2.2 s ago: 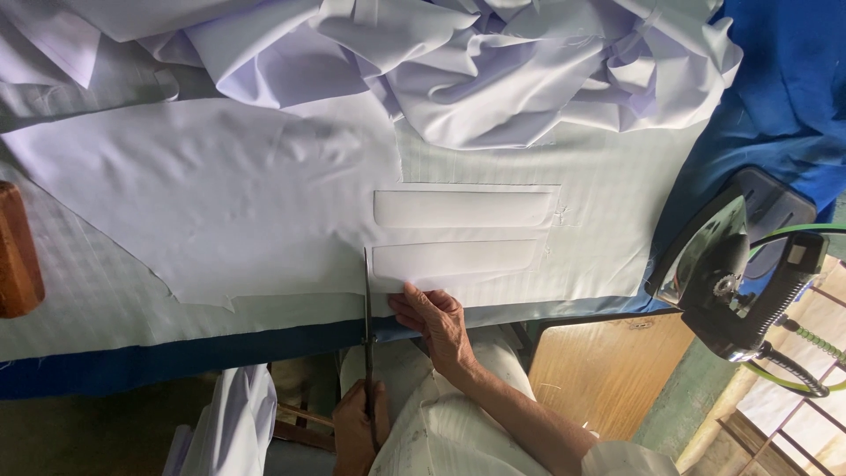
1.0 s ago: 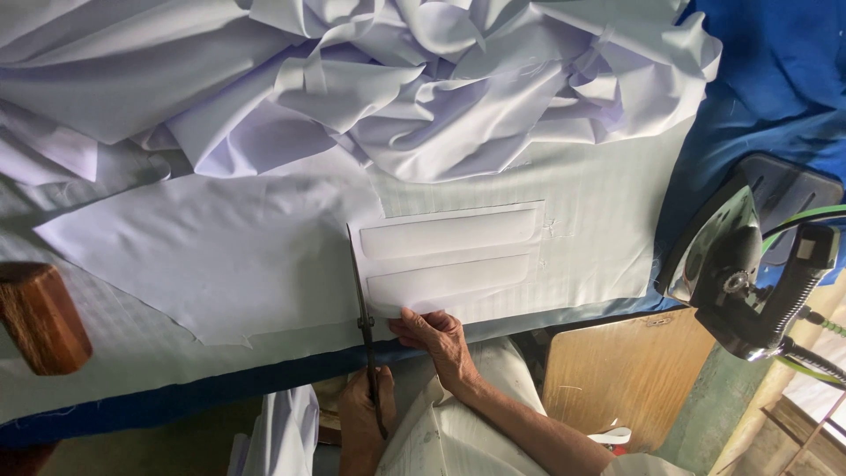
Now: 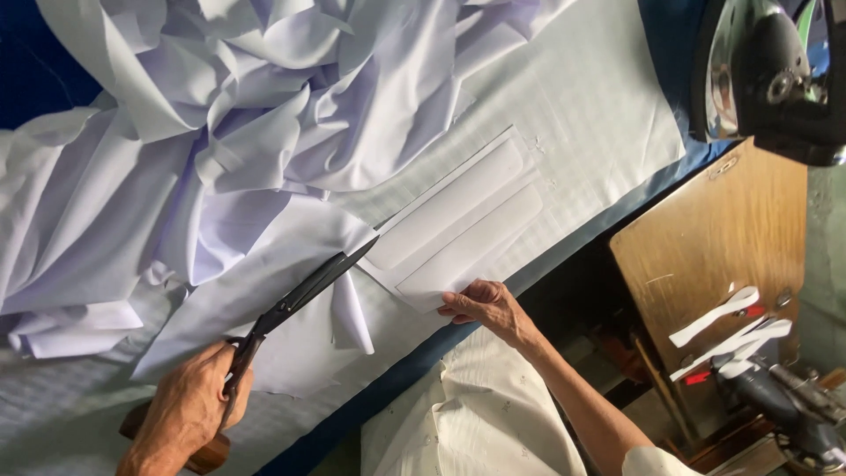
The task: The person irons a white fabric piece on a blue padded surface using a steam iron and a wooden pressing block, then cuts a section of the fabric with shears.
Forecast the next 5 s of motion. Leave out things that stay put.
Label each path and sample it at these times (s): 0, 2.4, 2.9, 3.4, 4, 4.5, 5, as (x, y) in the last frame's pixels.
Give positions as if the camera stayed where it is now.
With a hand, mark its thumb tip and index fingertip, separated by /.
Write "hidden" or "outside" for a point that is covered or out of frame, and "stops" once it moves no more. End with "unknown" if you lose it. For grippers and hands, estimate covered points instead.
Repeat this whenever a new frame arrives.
large dark tailor's shears: (275, 317) hidden (137, 376) stops
black steam iron with green hose: (769, 77) (799, 54) (819, 47) (501, 212) (401, 239) (397, 260) (396, 251)
rectangular white fabric piece with two strips: (456, 219) (448, 237) stops
right hand: (447, 298)/(448, 306) (756, 100)/outside (784, 17)/(816, 44) (499, 285)/(503, 243) (388, 295)/(390, 268) (388, 310)/(379, 278) (378, 303)/(391, 271)

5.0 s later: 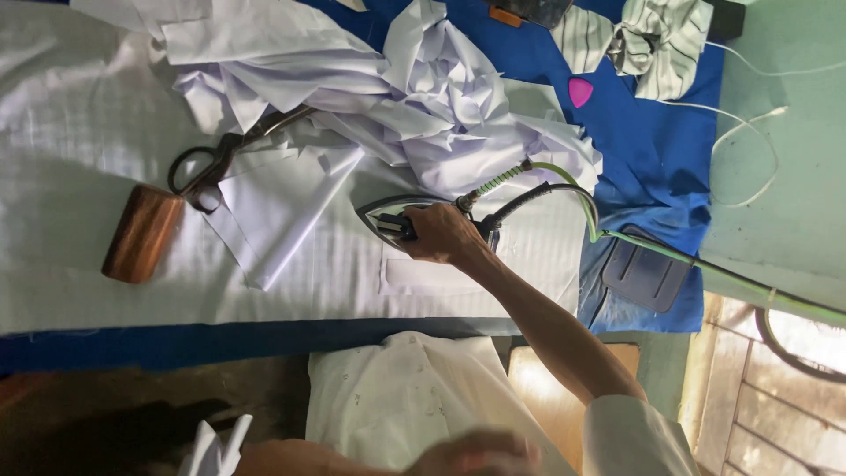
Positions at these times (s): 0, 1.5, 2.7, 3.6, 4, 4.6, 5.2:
black steam iron with green hose: (427, 226) (443, 231) (442, 228) (441, 227) (440, 226) (444, 227) (447, 231)
brown wooden pressing block: (141, 234) hidden (348, 260) (345, 261) (340, 263) stops
right hand: (399, 240)/(418, 232) (422, 244)/(426, 242) (409, 247)/(425, 243) (408, 246)/(422, 241) (409, 247)/(421, 242) (395, 248)/(413, 238) (415, 211)/(422, 239)

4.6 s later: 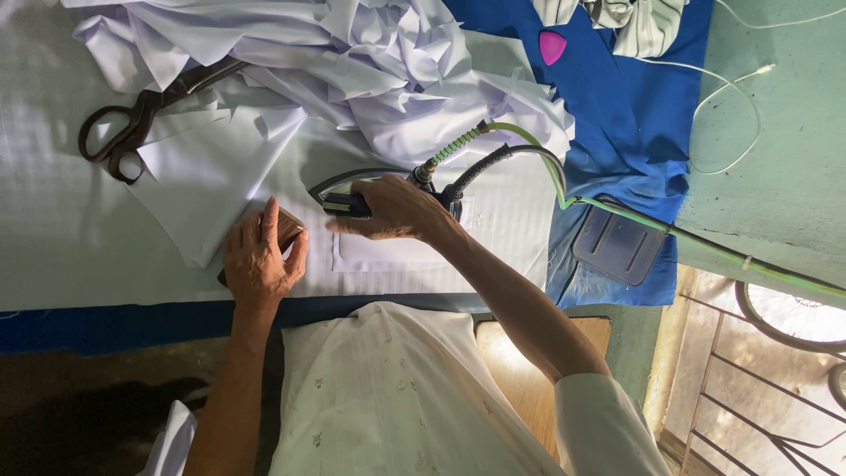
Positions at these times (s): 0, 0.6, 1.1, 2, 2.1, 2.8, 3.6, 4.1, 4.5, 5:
black steam iron with green hose: (387, 200) (388, 204) (389, 202) (387, 201) (386, 202) (396, 212) (402, 222) (396, 207) stops
brown wooden pressing block: (263, 245) (267, 250) (264, 251) (264, 251) (264, 251) (263, 233) (258, 235) (268, 221) (281, 215) (268, 214)
left hand: (306, 231)/(274, 200) (312, 239)/(285, 205) (399, 237)/(381, 221) (396, 241)/(374, 218) (347, 244)/(336, 225) (300, 235)/(258, 210) (295, 237)/(268, 205) (308, 229)/(275, 195) (314, 223)/(279, 190) (308, 222)/(272, 192)
right hand: (330, 223)/(356, 212) (345, 181)/(363, 214) (343, 181)/(369, 215) (333, 194)/(367, 216) (328, 222)/(362, 213) (371, 242)/(380, 230) (376, 247)/(379, 240) (361, 231)/(370, 225) stops

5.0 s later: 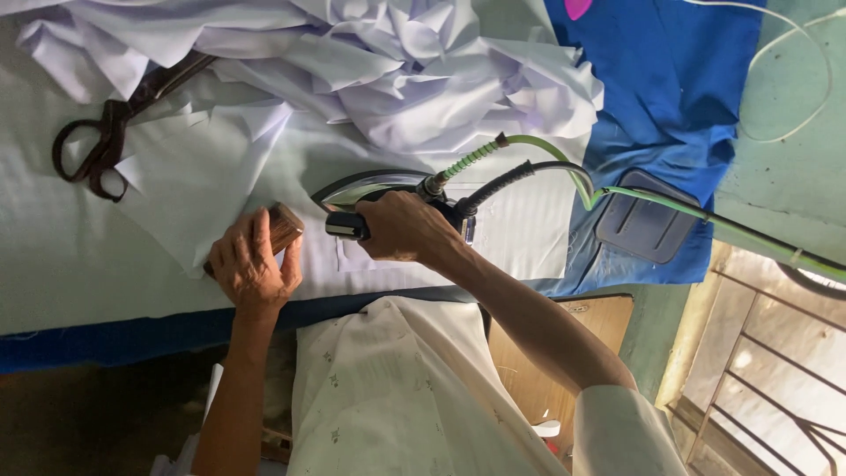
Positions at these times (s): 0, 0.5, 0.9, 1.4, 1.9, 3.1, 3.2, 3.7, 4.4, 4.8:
black steam iron with green hose: (394, 212) (394, 212) (394, 213) (417, 226) (386, 216) (389, 210) (404, 220) (506, 214) (474, 207) (471, 204)
brown wooden pressing block: (258, 239) (252, 242) (252, 243) (251, 243) (245, 240) (253, 246) (261, 241) (355, 197) (325, 183) (330, 184)
left hand: (303, 238)/(261, 209) (300, 238)/(260, 209) (301, 237)/(261, 209) (299, 237)/(261, 209) (295, 235)/(258, 207) (301, 237)/(260, 209) (312, 238)/(275, 206) (393, 218)/(391, 180) (366, 192)/(356, 152) (370, 191)/(357, 150)
right hand: (363, 240)/(371, 233) (364, 242)/(371, 234) (368, 244)/(372, 235) (386, 261)/(398, 247) (339, 256)/(368, 234) (340, 244)/(364, 231) (360, 253)/(384, 238) (472, 230)/(486, 222) (448, 229)/(458, 223) (446, 231)/(453, 219)

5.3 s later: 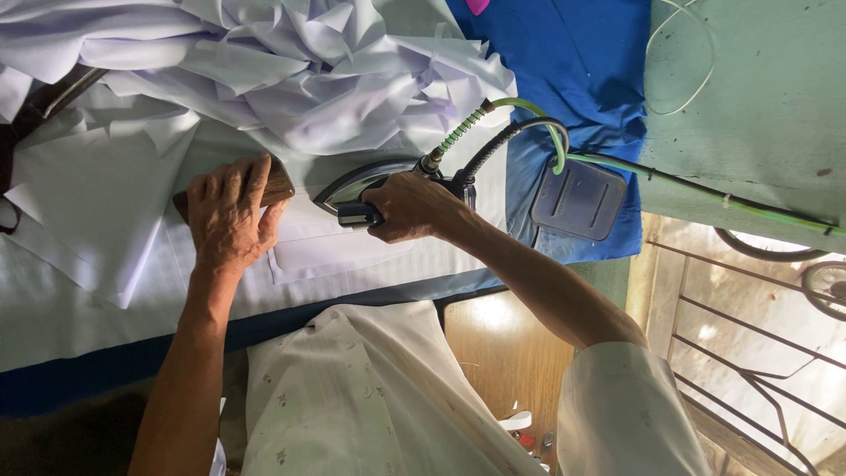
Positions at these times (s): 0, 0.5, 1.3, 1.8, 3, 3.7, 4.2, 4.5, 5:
black steam iron with green hose: (397, 197) (395, 199) (393, 201) (392, 201) (395, 199) (398, 200) (512, 222) (538, 238) (390, 276)
brown wooden pressing block: (234, 190) (231, 193) (228, 195) (229, 191) (232, 187) (240, 188) (371, 207) (417, 202) (175, 236)
left hand: (288, 197)/(264, 155) (287, 199)/(263, 158) (282, 199)/(262, 157) (283, 199)/(262, 156) (285, 194)/(264, 154) (292, 193)/(269, 153) (404, 223)/(406, 191) (440, 217)/(453, 185) (228, 248)/(208, 203)
right hand: (377, 230)/(380, 214) (372, 231)/(378, 215) (370, 231)/(381, 216) (370, 230)/(380, 216) (370, 231)/(383, 219) (378, 231)/(386, 221) (482, 223)/(493, 226) (511, 231)/(528, 240) (357, 308)/(370, 292)

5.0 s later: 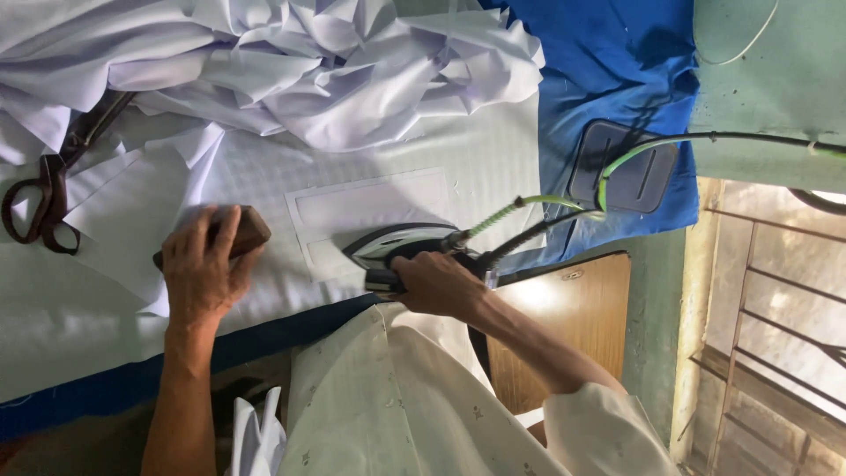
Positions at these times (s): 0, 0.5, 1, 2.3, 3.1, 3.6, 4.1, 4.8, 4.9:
black steam iron with green hose: (423, 266) (335, 278) (339, 269) (342, 269) (338, 272) stops
brown wooden pressing block: (214, 242) (206, 240) (203, 235) (212, 236) (202, 238) (202, 239) (197, 247) (189, 254) (188, 254)
left hand: (264, 249)/(240, 208) (259, 248)/(227, 204) (256, 250)/(226, 204) (256, 243)/(228, 205) (255, 247)/(225, 203) (256, 249)/(226, 203) (250, 254)/(222, 212) (246, 258)/(215, 217) (246, 256)/(215, 216)
right hand: (392, 300)/(404, 283) (306, 307)/(319, 299) stops

